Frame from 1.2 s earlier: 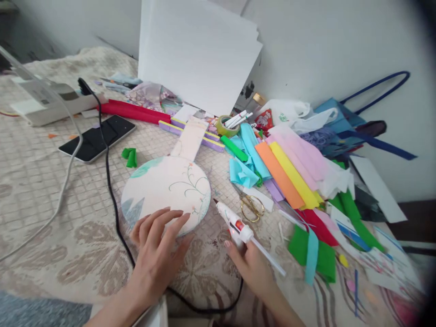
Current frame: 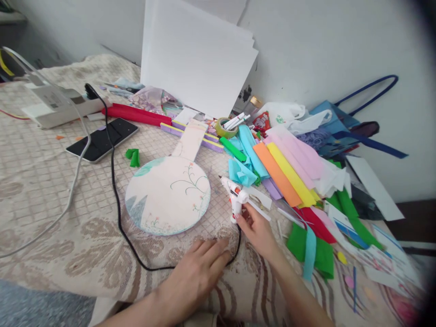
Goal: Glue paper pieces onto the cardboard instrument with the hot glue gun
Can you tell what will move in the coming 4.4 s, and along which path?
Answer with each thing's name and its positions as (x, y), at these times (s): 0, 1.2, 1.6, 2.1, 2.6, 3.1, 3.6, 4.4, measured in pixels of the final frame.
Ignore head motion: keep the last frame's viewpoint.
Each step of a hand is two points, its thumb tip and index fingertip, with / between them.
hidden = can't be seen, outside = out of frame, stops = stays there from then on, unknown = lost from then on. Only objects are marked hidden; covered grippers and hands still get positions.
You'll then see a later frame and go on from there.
white paper strip: (260, 197) (250, 257) (223, 244) (221, 244) (217, 238) (214, 221) (212, 221) (215, 223)
left hand: (221, 268)/(234, 258) (169, 239)/(170, 225) (169, 230)/(171, 212) (168, 229)/(157, 200) (152, 212)/(136, 179) (145, 201)/(134, 173) (142, 203)/(138, 174) (144, 203)/(138, 174)
right hand: (239, 215)/(236, 202) (251, 262)/(246, 242) (230, 251)/(223, 233) (229, 248)/(226, 231) (218, 244)/(219, 241) (211, 227)/(213, 232) (207, 228)/(209, 233) (210, 229)/(212, 232)

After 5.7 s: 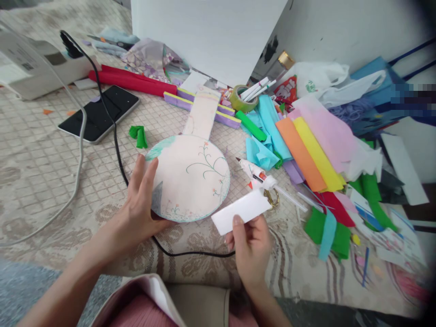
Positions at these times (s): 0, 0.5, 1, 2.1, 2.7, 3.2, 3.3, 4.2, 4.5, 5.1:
white paper strip: (240, 212) (228, 214) (240, 201) (233, 202) (246, 212) (241, 219) (238, 221) (250, 211) (241, 197) (225, 189)
left hand: (171, 214)/(155, 161) (171, 214)/(155, 161) (171, 219)/(155, 162) (172, 217)/(157, 162) (172, 217)/(155, 161) (199, 220)/(194, 181) (203, 218)/(204, 181) (203, 212)/(210, 178) (204, 211)/(207, 178) (208, 209)/(204, 177)
right hand: (234, 219)/(236, 221) (227, 221)/(228, 222) (235, 208)/(237, 209) (232, 207)/(234, 214) (247, 219)/(244, 217) (247, 227)/(243, 228) (245, 230)/(243, 233) (249, 228)/(247, 225) (239, 213)/(239, 213) (227, 203)/(228, 209)

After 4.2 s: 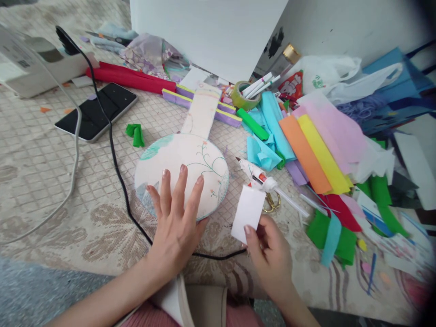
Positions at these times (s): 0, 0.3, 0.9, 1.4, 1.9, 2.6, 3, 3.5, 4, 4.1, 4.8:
white paper strip: (248, 214) (239, 199) (222, 190) (235, 185) (224, 190) (243, 186) (261, 195) (237, 203) (240, 200) (238, 200) (236, 202)
right hand: (246, 231)/(245, 228) (237, 216)/(236, 216) (223, 206)/(224, 211) (235, 201)/(236, 205) (226, 204)/(227, 211) (240, 202)/(241, 206) (250, 213)/(252, 218) (232, 220)/(233, 224) (232, 212)/(237, 218) (231, 212)/(236, 219) (229, 214)/(230, 212)

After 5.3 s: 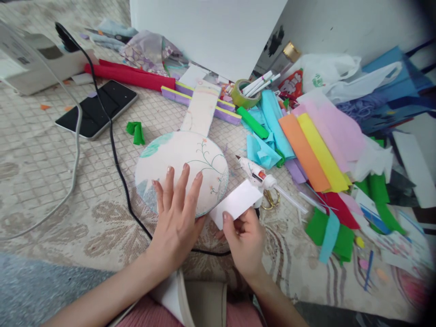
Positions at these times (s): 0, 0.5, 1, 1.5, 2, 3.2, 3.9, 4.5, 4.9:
white paper strip: (236, 203) (243, 199) (249, 205) (251, 206) (249, 205) (247, 206) (239, 194) (236, 196) (236, 201)
left hand: (200, 210)/(201, 175) (202, 209)/(202, 175) (206, 208)/(217, 193) (214, 204)/(219, 205) (214, 203)/(219, 209) (214, 226)/(214, 229) (197, 214)/(190, 183) (154, 147)/(151, 133) (166, 131)/(169, 134)
right hand: (224, 215)/(227, 211) (233, 211)/(235, 208) (238, 217)/(239, 213) (241, 219)/(243, 214) (240, 219)/(241, 215) (239, 218)/(241, 216) (233, 208)/(234, 210) (231, 206)/(232, 210) (233, 213)/(233, 213)

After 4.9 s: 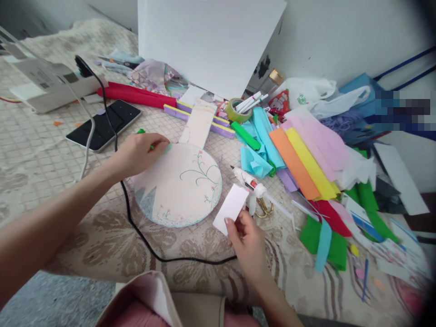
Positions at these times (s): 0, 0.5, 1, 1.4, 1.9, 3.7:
white paper strip: (231, 209) (224, 223) (224, 223) (224, 223) (225, 220) (152, 126)
left hand: (167, 145)/(169, 147) (173, 143)/(177, 143) (174, 139)/(177, 139) (172, 149)/(175, 144) (189, 178)/(194, 173) (151, 125)/(151, 117)
right hand: (228, 221)/(228, 221) (238, 233)/(235, 230) (253, 207)/(260, 200) (250, 210)/(261, 201) (221, 234)/(238, 206) (258, 214)/(258, 206)

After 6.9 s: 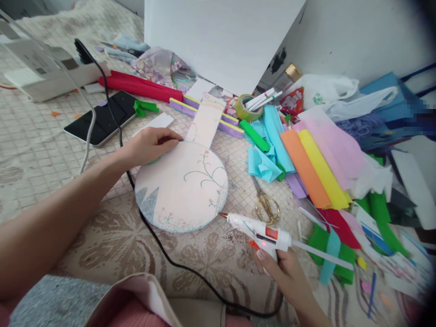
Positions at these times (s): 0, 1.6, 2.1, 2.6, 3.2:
white hot glue gun: (262, 236) (264, 204) stops
white paper strip: (158, 124) (158, 124) (158, 124) (159, 120) (184, 188)
right hand: (256, 249)/(261, 268) (265, 226)/(262, 214) (278, 214)/(278, 210) (285, 224)/(280, 224) (266, 268)/(254, 265)

